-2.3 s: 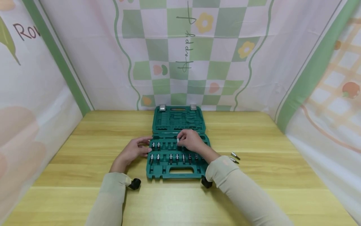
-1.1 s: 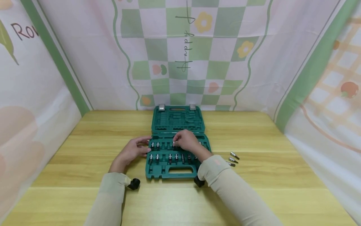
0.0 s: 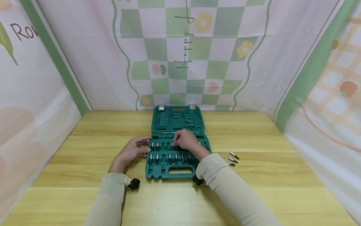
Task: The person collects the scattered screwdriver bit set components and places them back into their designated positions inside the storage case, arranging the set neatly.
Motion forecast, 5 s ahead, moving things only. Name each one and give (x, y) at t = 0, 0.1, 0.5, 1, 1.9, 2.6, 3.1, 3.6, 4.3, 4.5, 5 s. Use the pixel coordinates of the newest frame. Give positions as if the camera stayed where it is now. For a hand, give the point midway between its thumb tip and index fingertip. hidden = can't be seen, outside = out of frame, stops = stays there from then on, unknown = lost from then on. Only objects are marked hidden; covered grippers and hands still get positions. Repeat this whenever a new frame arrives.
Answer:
right hand: (181, 144) (181, 144) (180, 142) (185, 138) (203, 136) (215, 140) (224, 145) (230, 148) (236, 152) stops

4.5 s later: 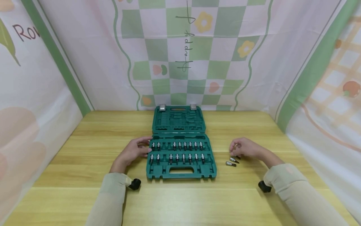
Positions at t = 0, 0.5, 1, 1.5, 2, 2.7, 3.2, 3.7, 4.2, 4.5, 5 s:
silver and black socket bit: (236, 156) (235, 155) (235, 154) (230, 148) (224, 141) (215, 136) (209, 135) (205, 135) (198, 135) (196, 135) (192, 136)
right hand: (238, 153) (238, 154) (239, 152) (236, 146) (231, 139) (222, 135) (216, 134) (212, 134) (204, 134) (202, 134) (198, 136)

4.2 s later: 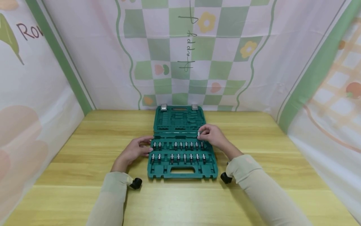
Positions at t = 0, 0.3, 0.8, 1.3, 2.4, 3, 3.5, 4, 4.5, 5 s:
silver and black socket bit: (199, 136) (197, 135) (193, 136) (185, 139) (173, 141) (171, 144) stops
right hand: (206, 135) (203, 135) (200, 136) (192, 138) (179, 140) (177, 143) stops

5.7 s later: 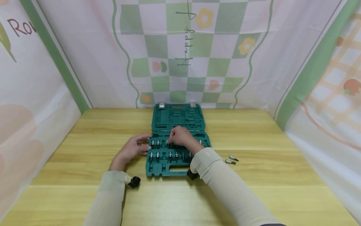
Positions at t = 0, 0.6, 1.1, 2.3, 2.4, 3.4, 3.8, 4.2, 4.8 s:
right hand: (177, 142) (178, 142) (178, 141) (195, 137) (198, 137) (214, 142) (221, 147) (229, 150) (238, 156)

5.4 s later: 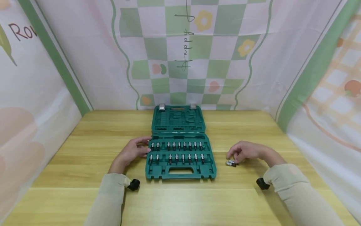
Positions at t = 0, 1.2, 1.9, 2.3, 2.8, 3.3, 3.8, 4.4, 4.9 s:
silver and black socket bit: (233, 161) (227, 156) (226, 150) (226, 148) (225, 139) (219, 132) (211, 130) (201, 131) (195, 132)
right hand: (239, 160) (234, 156) (233, 150) (234, 148) (233, 138) (227, 131) (220, 129) (209, 129) (204, 130)

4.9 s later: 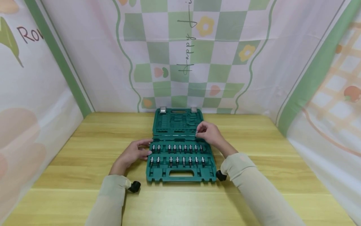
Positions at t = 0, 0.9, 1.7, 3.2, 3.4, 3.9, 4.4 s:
silver and black socket bit: (196, 135) (187, 138) (178, 141) (166, 147) stops
right hand: (204, 133) (193, 136) (184, 140) (173, 144) stops

